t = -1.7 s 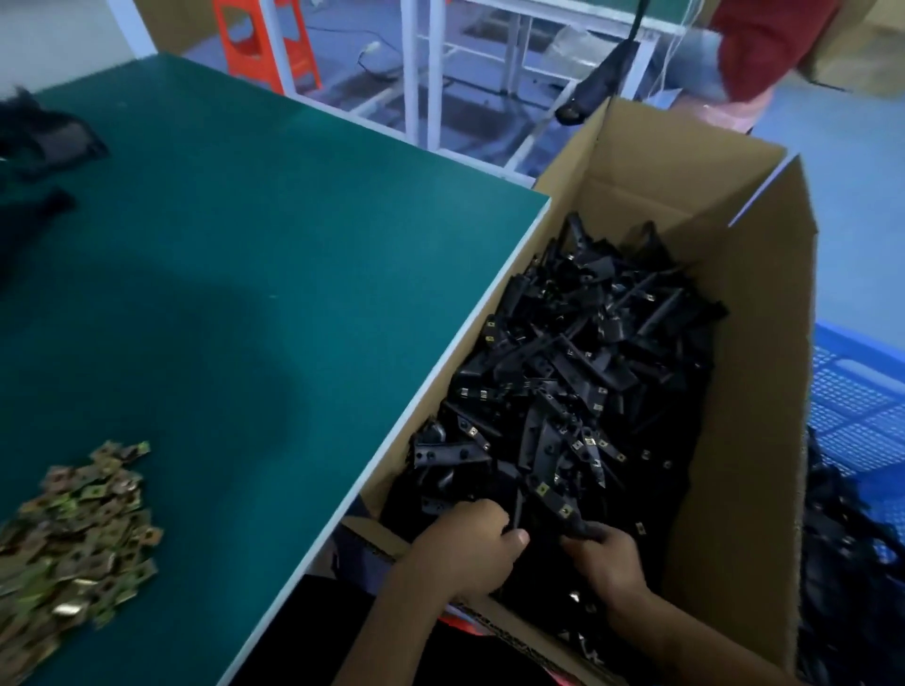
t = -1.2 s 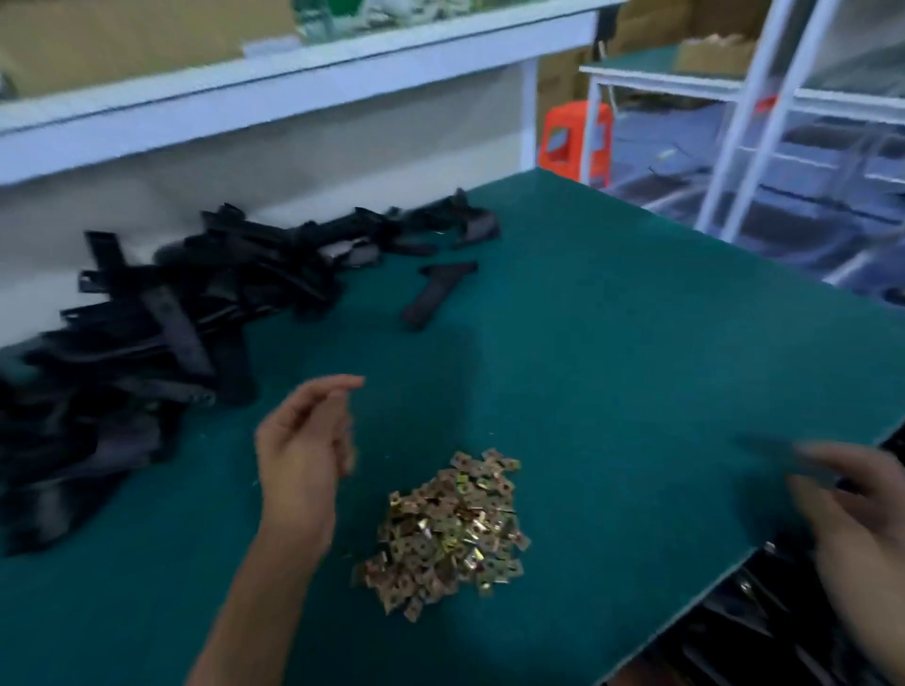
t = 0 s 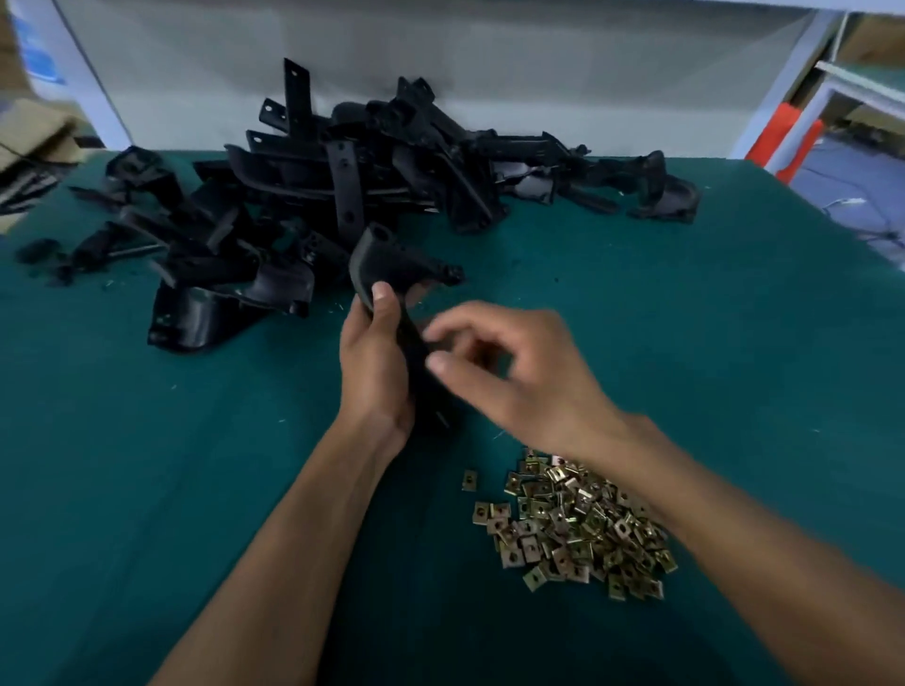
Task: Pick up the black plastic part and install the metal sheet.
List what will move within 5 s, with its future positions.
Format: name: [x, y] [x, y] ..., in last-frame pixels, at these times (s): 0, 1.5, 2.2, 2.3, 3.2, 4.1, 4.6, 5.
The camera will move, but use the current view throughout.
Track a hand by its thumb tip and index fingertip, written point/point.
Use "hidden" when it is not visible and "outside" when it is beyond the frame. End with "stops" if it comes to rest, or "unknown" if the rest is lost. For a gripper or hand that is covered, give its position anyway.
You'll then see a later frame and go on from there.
black plastic bracket: [399, 311] [440, 335] [447, 332] [446, 333] [444, 325] [440, 348] [435, 349] [433, 353]
small brass metal clip: hidden [525, 310] [524, 319] [524, 318] [508, 321] stops
left hand: [384, 282]/[410, 283] [477, 317]/[471, 319] [476, 320]/[472, 317] [475, 322]/[473, 318] [473, 317]/[481, 315] [457, 317]/[464, 321] [456, 316]/[460, 321] [457, 317]/[457, 324]
right hand: [433, 362]/[430, 344] [527, 315]/[541, 306] [526, 319]/[539, 311] [530, 318]/[537, 316] [555, 307]/[518, 326] [515, 458]/[522, 457] [514, 474]/[519, 457] [508, 465]/[516, 448]

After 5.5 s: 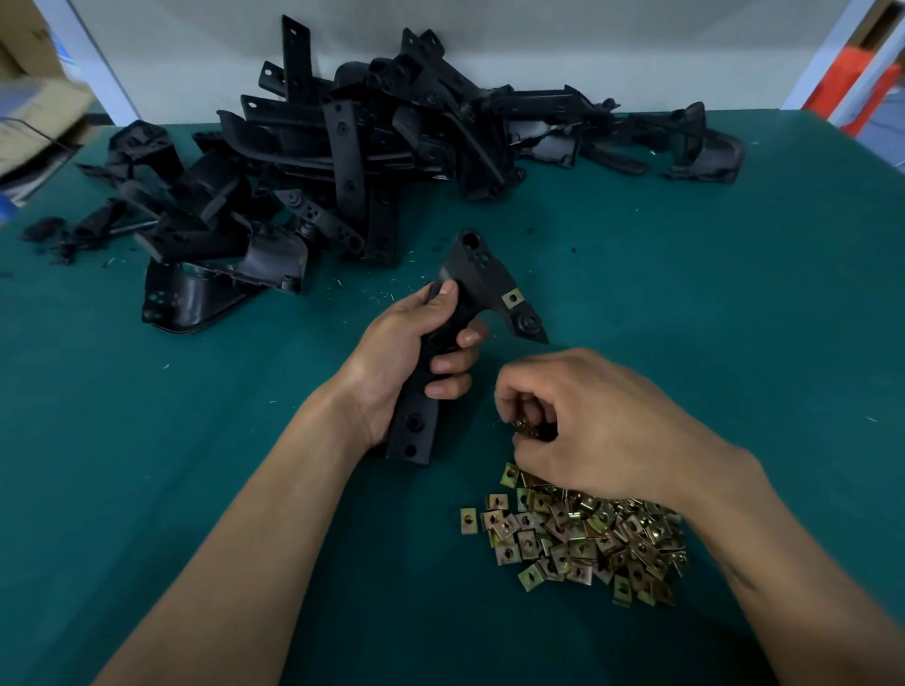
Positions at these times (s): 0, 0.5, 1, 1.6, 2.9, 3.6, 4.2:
black plastic bracket: [445, 332] [442, 330] [447, 330] [489, 355] [488, 350] [473, 355] [461, 346]
small brass metal clip: [512, 298] [513, 297] [520, 306] [555, 358] [551, 354] [531, 351] [519, 320]
small brass metal clip: [522, 424] [550, 384] [593, 321] [554, 296] [547, 292] [527, 285] [492, 271]
left hand: [462, 287]/[467, 305] [464, 288]/[458, 311] [471, 288]/[467, 306] [511, 324]/[527, 322] [510, 318]/[516, 338] [498, 313]/[506, 346] [475, 293]/[495, 334]
right hand: [511, 444]/[512, 421] [509, 433]/[528, 424] [613, 326]/[583, 307] [567, 288]/[583, 282] [568, 292]/[562, 303] [575, 280]/[547, 301] [508, 351]/[503, 279]

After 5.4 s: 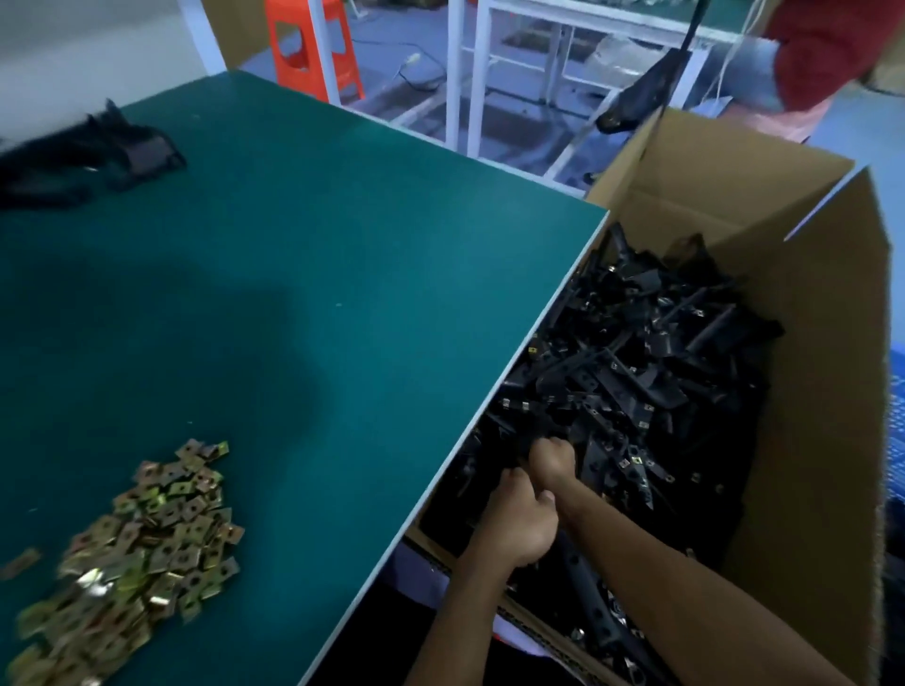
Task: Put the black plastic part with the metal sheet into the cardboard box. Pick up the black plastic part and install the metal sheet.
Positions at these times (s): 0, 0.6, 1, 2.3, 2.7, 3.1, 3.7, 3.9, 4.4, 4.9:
small brass metal clip: [20, 563] [20, 563] [20, 563] [20, 563] [20, 563] [17, 559] outside outside outside outside

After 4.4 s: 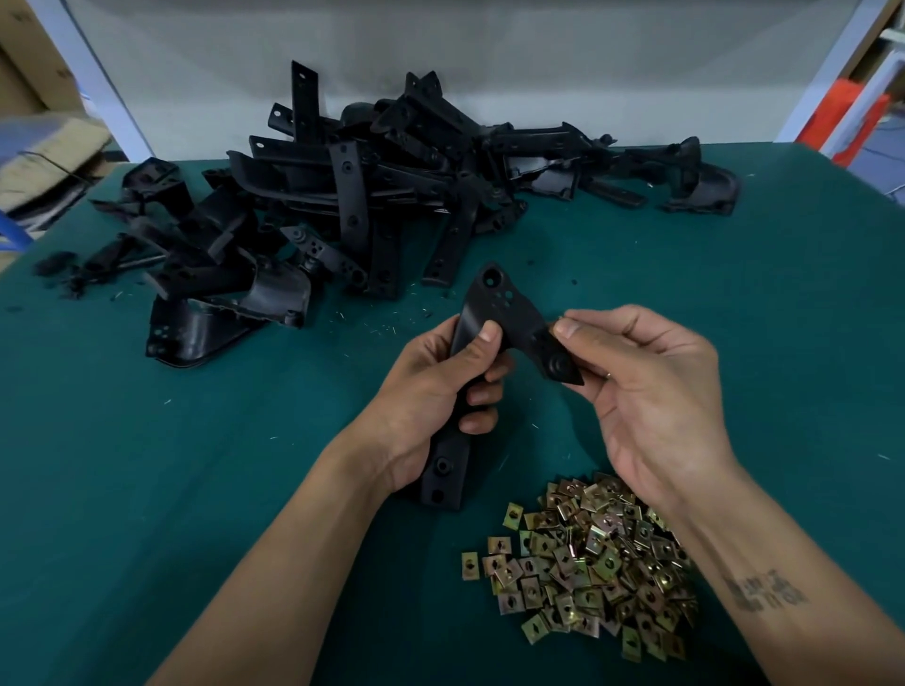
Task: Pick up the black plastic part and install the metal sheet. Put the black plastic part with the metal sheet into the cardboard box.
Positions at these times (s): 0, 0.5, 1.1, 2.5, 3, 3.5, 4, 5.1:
black plastic bracket: [474, 365] [473, 366] [467, 365] [456, 365] [495, 395] [502, 392] [498, 391] [459, 366]
small brass metal clip: [556, 327] [552, 329] [539, 333] [518, 318] [572, 385] [580, 385] [574, 382] [506, 307]
small brass metal clip: [512, 516] [512, 516] [512, 516] [500, 522] [598, 298] [571, 311] [564, 319] [462, 274]
left hand: [502, 330]/[500, 346] [502, 330]/[498, 348] [498, 332]/[499, 354] [476, 321]/[471, 333] [521, 351]/[538, 367] [528, 358]/[526, 375] [528, 357]/[519, 376] [467, 310]/[487, 326]
right hand: [558, 334]/[565, 327] [557, 329]/[560, 333] [553, 338]/[557, 337] [483, 539]/[502, 516] [603, 312]/[621, 294] [575, 320]/[584, 307] [568, 321]/[578, 312] [507, 351]/[538, 266]

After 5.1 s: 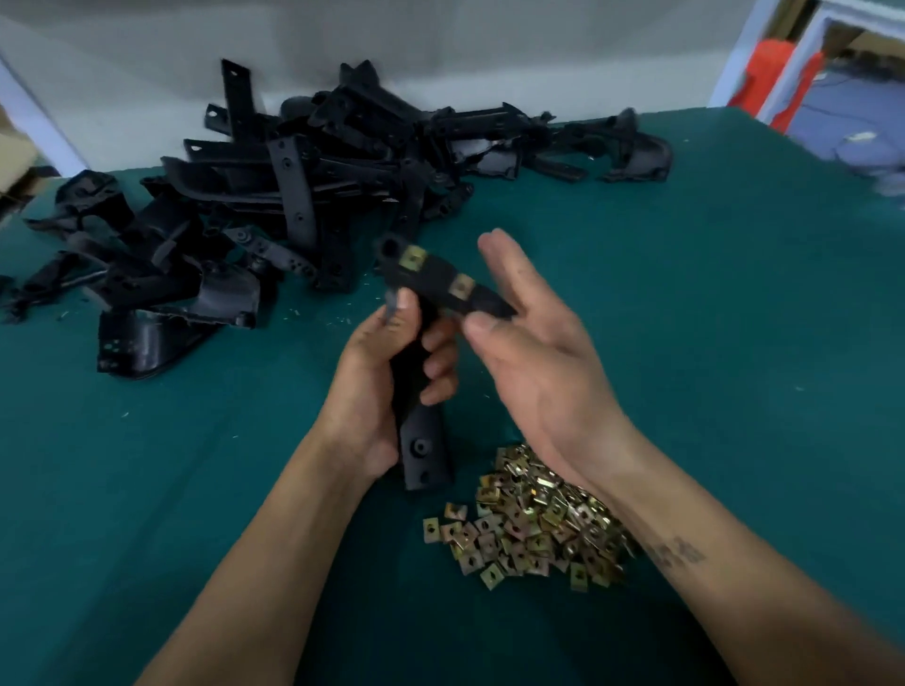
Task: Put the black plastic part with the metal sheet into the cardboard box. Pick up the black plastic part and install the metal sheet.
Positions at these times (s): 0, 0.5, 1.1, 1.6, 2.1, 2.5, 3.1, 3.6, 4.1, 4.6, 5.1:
black plastic bracket: [416, 347] outside outside hidden hidden hidden hidden hidden hidden hidden hidden
black plastic bracket: [639, 157] [639, 157] [639, 157] [639, 157] [639, 157] [652, 166] [465, 257] [404, 354] [384, 361] [400, 377] [391, 374]
right hand: [456, 327]/[486, 245] outside outside outside [682, 240]/[666, 210] [668, 176]/[656, 169] [553, 237]/[565, 215] [482, 311]/[474, 264] [536, 468]/[525, 450] [532, 431]/[532, 423] [503, 423]/[512, 428]

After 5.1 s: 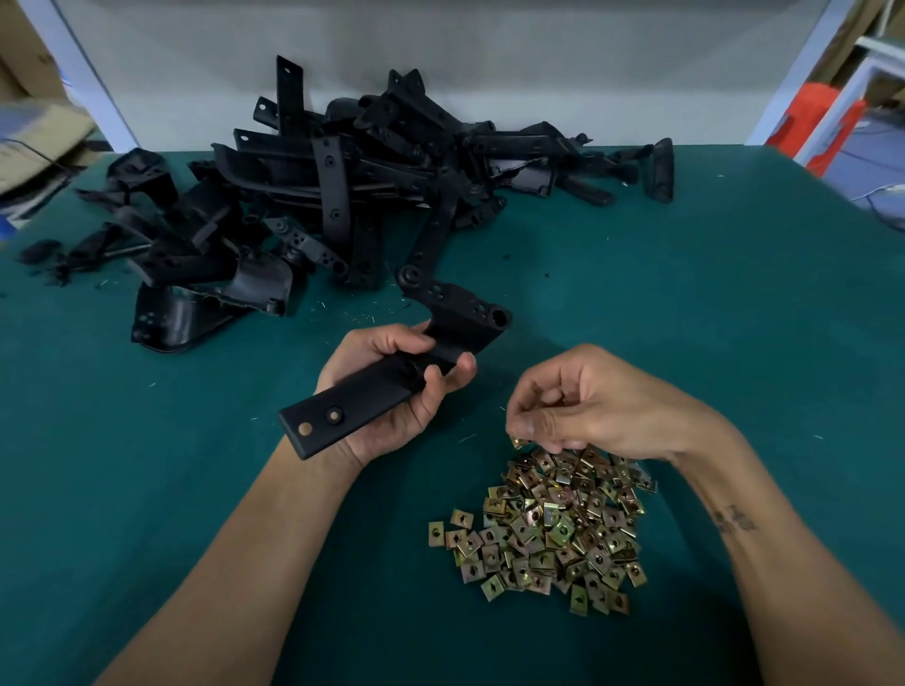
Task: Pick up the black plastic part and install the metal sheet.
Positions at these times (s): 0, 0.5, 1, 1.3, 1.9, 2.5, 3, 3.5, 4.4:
black plastic bracket: [403, 372] [402, 369] [404, 371] [406, 370] [399, 360] [406, 375] [420, 381] [421, 384] [419, 392]
small brass metal clip: [518, 440] [530, 425] [539, 388] [533, 387] [515, 347] [543, 309] [558, 279] [541, 295] [523, 335]
left hand: [450, 355]/[471, 326] [440, 347]/[458, 319] [450, 354]/[477, 316] [448, 352]/[473, 320] [437, 343]/[452, 302] [453, 356]/[482, 316] [470, 366]/[520, 347] [468, 368]/[503, 336] [478, 372]/[484, 353]
right hand: [508, 428]/[515, 434] [541, 422]/[535, 415] [548, 397]/[519, 380] [526, 377]/[526, 370] [526, 354]/[520, 341] [549, 325]/[547, 302] [566, 289]/[560, 270] [541, 299]/[544, 285] [518, 333]/[528, 301]

